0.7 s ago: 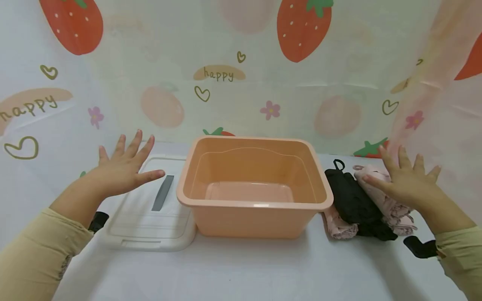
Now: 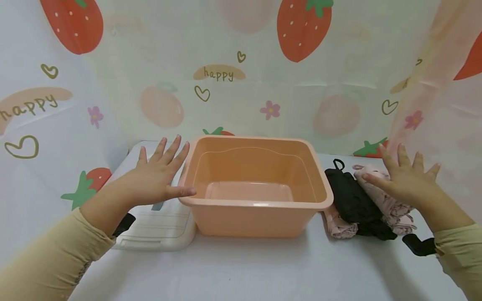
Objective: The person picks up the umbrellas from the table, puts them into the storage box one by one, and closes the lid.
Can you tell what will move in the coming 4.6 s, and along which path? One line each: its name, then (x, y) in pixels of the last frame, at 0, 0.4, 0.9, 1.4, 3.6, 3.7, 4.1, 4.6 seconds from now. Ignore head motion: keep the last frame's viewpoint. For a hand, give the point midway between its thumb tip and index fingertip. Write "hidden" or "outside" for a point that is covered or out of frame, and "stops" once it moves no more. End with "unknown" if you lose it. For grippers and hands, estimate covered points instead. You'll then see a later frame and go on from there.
left hand: (192, 165) (201, 175) (205, 178) (204, 178) unknown

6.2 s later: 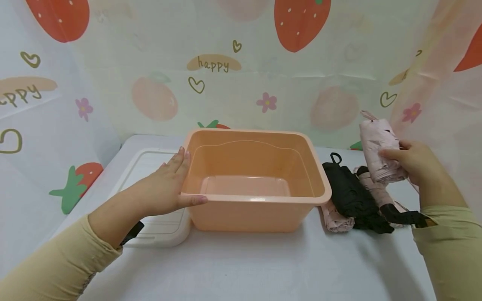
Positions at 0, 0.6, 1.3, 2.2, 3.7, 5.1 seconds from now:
pink folded umbrella: (381, 150) (356, 136) (306, 125) (234, 144) (206, 164) (229, 185)
right hand: (368, 147) (345, 134) (299, 127) (235, 144) (209, 156) (231, 131)

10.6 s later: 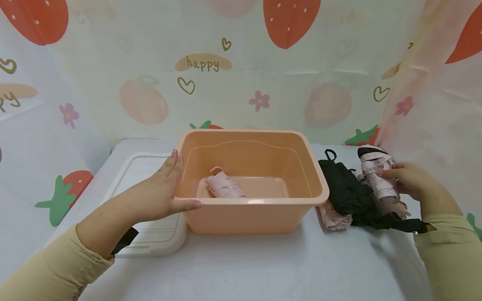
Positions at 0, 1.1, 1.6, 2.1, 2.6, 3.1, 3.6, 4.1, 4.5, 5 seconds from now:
pink folded umbrella with black trim: hidden (318, 116) (262, 128) (213, 185) stops

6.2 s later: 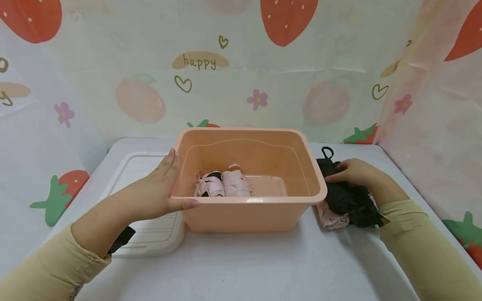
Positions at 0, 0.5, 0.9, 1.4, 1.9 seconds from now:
black folded umbrella with wrist loop: (341, 186) (341, 185) (340, 176) (338, 140) (309, 127)
right hand: (321, 172) (320, 171) (327, 160) (326, 128) (299, 117)

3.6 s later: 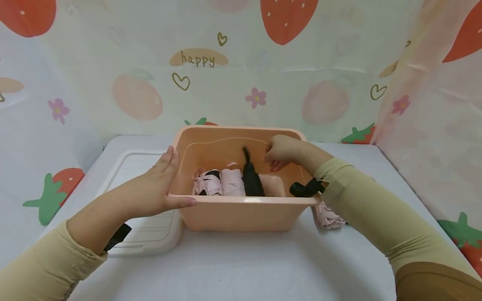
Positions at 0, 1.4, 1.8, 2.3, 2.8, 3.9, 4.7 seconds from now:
right hand: (259, 156) (286, 121) (316, 123) (338, 148) (341, 171) (336, 180) (339, 180)

